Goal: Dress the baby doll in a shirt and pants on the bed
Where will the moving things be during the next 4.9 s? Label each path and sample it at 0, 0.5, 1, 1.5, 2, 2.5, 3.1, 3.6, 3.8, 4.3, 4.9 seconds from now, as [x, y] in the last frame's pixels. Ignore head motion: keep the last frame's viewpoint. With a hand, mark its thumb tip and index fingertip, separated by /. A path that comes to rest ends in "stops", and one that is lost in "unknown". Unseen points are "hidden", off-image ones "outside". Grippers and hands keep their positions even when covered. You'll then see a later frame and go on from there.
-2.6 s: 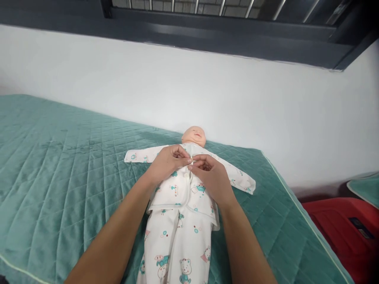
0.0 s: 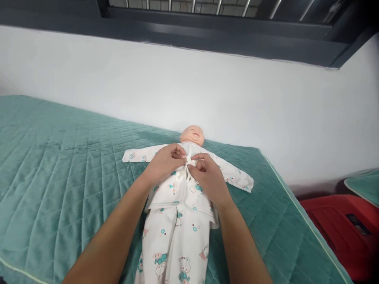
left hand: [185, 162]/[185, 157] [186, 156]/[185, 159] [187, 178]/[185, 178] [189, 176]/[186, 178] [189, 178]/[187, 176] [189, 178]/[186, 177] [180, 179]/[186, 177] [187, 179]/[189, 176] [183, 171]/[182, 178] [150, 209]/[155, 205] [137, 171]/[136, 158]
right hand: [190, 165]/[192, 161] [199, 160]/[197, 163] [187, 180]/[192, 182] [198, 169]/[201, 174] [190, 171]/[192, 183] [194, 166]/[192, 175] [192, 166]/[191, 174] [209, 161]/[207, 166] [203, 165]/[202, 155] [195, 232]/[185, 208] [235, 219]/[239, 201]

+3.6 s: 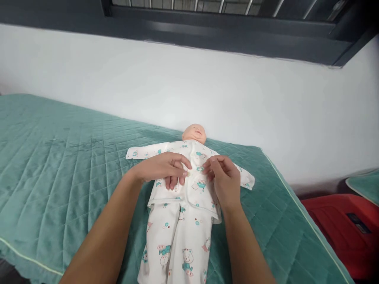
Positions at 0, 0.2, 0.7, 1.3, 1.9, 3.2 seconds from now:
left hand: [189, 175]/[191, 173] [186, 168]/[184, 175] [154, 204]/[158, 200] [140, 168]/[139, 155] [126, 158]/[132, 148] outside
right hand: [211, 158]/[208, 163] [204, 162]/[203, 153] [197, 226]/[187, 203] [236, 215]/[239, 198] [242, 187]/[249, 179] outside

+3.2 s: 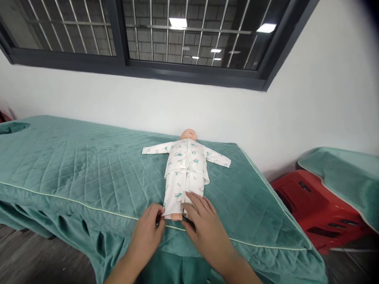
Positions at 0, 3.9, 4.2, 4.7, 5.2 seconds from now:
cream patterned cloth bundle: hidden [255, 180] [237, 167] stops
left hand: [162, 216]/[166, 215] [187, 138]/[190, 136] stops
right hand: [189, 218]/[182, 208] [247, 172]/[248, 157] [195, 140]/[194, 135] [193, 141]/[190, 139] [193, 141]/[190, 139]

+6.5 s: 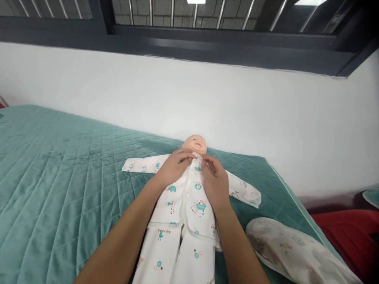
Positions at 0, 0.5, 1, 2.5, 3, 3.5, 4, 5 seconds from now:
white printed baby shirt: [188, 197] [184, 198] [184, 199] [185, 200] [184, 201] [184, 203] [179, 203] [220, 193]
left hand: [191, 158]/[200, 159] [189, 169]/[194, 171] [190, 171]/[194, 171] [184, 199]/[189, 195] [185, 196]/[187, 194] [187, 196]/[188, 193] [185, 198]/[187, 193] [154, 157]/[156, 157]
right hand: [204, 162]/[202, 156] [197, 178]/[195, 173] [198, 178]/[191, 175] [190, 194]/[192, 166] [189, 193]/[192, 165] [190, 193]/[189, 183] [196, 192]/[200, 190] [227, 178]/[226, 175]

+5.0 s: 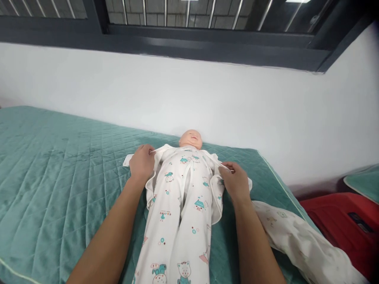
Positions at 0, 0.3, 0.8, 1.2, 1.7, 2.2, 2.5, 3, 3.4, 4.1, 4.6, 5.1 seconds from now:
white printed baby shirt: [216, 181] [214, 180] [220, 191] [226, 184] [217, 191] [153, 176] [152, 178] [153, 180] [157, 179] [153, 180] [153, 181] [153, 193]
left hand: [154, 152]/[155, 152] [159, 155]/[167, 148] [163, 156]/[168, 149] [162, 155]/[166, 149] [152, 153]/[157, 149] [152, 154]/[158, 149] [153, 152]/[156, 148] [148, 153]/[153, 148] [147, 158]/[152, 154] [144, 157]/[147, 155] [147, 158]/[151, 151] [158, 158]/[165, 151]
right hand: [221, 168]/[221, 165] [224, 166]/[219, 159] [223, 171]/[220, 176] [212, 167]/[205, 156] [218, 164]/[215, 159] [173, 157]/[168, 150] [157, 157]/[157, 156] [160, 157]/[158, 154] [168, 152]/[166, 152] [161, 155]/[157, 152] [172, 153]/[169, 148] [218, 168]/[214, 160]

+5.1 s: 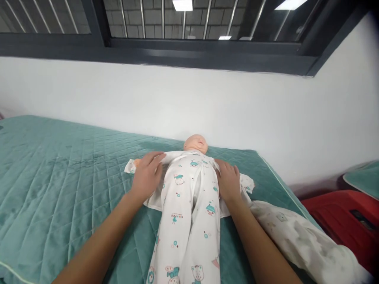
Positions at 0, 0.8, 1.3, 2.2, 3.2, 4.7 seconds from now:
white printed baby shirt: [157, 196] [224, 193] [220, 193] [218, 190] [222, 191] [215, 193]
baby doll: [192, 175] [187, 167] [178, 163] [175, 161] [172, 163] [181, 173]
left hand: [161, 162]/[167, 154] [218, 169]/[218, 166] [211, 175]/[215, 170] [213, 165]/[214, 161] [214, 170]/[216, 165] [177, 162]/[177, 153]
right hand: [219, 170]/[215, 162] [228, 168]/[225, 163] [227, 168]/[225, 168] [232, 167]/[230, 165] [235, 163]/[237, 161] [192, 172]/[194, 156]

